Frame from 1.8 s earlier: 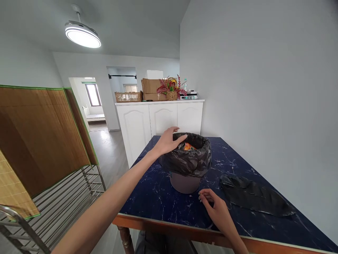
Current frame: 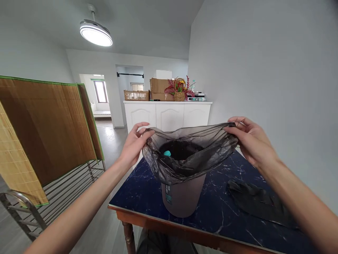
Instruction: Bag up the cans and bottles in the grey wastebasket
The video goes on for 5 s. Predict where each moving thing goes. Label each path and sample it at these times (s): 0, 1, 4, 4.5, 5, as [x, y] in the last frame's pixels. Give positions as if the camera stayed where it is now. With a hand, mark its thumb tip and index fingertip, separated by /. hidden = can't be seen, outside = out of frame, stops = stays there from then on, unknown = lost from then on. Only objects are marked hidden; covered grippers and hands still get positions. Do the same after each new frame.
translucent black bag of cans and bottles: [186, 153] [185, 159] [183, 120] [168, 93] [137, 135]
left hand: [156, 132]/[149, 125] [168, 159]/[166, 145] [150, 68]/[155, 73] [109, 18]/[106, 16] [92, 55]/[75, 42]
right hand: [221, 128]/[228, 121] [207, 173]/[205, 162] [212, 72]/[205, 78] [206, 24]/[193, 25] [160, 52]/[161, 62]

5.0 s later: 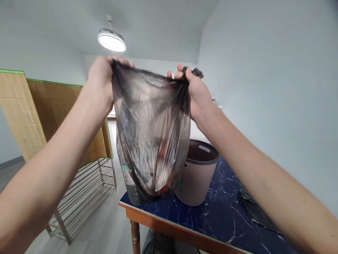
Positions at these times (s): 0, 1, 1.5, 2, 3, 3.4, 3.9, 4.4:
translucent black bag of cans and bottles: [152, 135] [150, 181] [151, 193] [157, 188] [157, 185] [156, 184] [155, 185] [149, 184]
left hand: [118, 62]/[107, 51] [143, 129]/[140, 142] [156, 152]/[157, 160] [154, 167]/[132, 143] [150, 158]/[144, 166] [145, 158]/[143, 163] [151, 144]/[155, 151] [142, 144]/[144, 152]

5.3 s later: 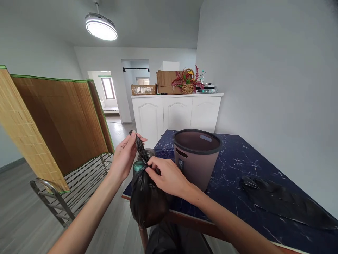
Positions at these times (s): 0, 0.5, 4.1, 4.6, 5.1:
translucent black bag of cans and bottles: [148, 194] [209, 207] hidden [254, 155] [256, 156]
left hand: [135, 131]/[140, 138] [134, 143]/[141, 149] [173, 177]/[175, 178] stops
right hand: [147, 170]/[147, 172] [218, 177]/[222, 185] unknown

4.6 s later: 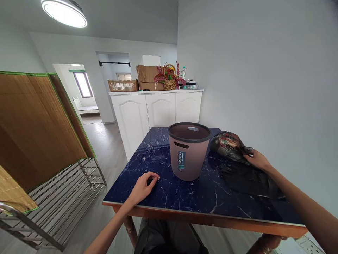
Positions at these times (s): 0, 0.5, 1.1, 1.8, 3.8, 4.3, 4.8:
empty black trash bag: [251, 181] [251, 181] [241, 187] [194, 190] [186, 199] [185, 192] [171, 178]
left hand: [157, 177]/[159, 178] [158, 177]/[160, 178] [158, 177]/[159, 177] [163, 181]/[169, 180] [152, 194]/[151, 194] [108, 179]/[125, 173] [109, 149]/[107, 136]

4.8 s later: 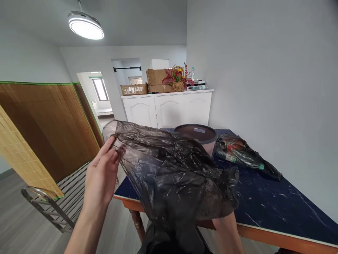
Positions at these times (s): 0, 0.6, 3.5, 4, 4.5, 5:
empty black trash bag: [172, 176] [149, 183] [178, 168] [178, 153] [182, 150] [184, 155]
left hand: [119, 147]/[118, 136] [131, 160]/[126, 139] [147, 141]/[141, 108] [155, 136]/[149, 113] [153, 135]/[153, 114] unknown

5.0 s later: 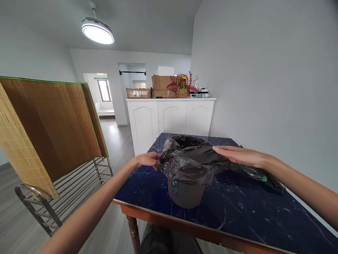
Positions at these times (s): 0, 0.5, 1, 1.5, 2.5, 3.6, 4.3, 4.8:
grey plastic wastebasket: [186, 181] [186, 181] [186, 181] [186, 181] [186, 181] [211, 186] [262, 189] [297, 192]
empty black trash bag: [189, 161] [190, 163] [188, 165] [187, 164] [187, 166] [214, 175] [262, 178] [309, 181]
right hand: [215, 149]/[208, 147] [213, 184]/[208, 178] [212, 181]/[209, 183] [215, 180]/[211, 173] [211, 175]/[222, 188] [225, 183]/[243, 183] unknown

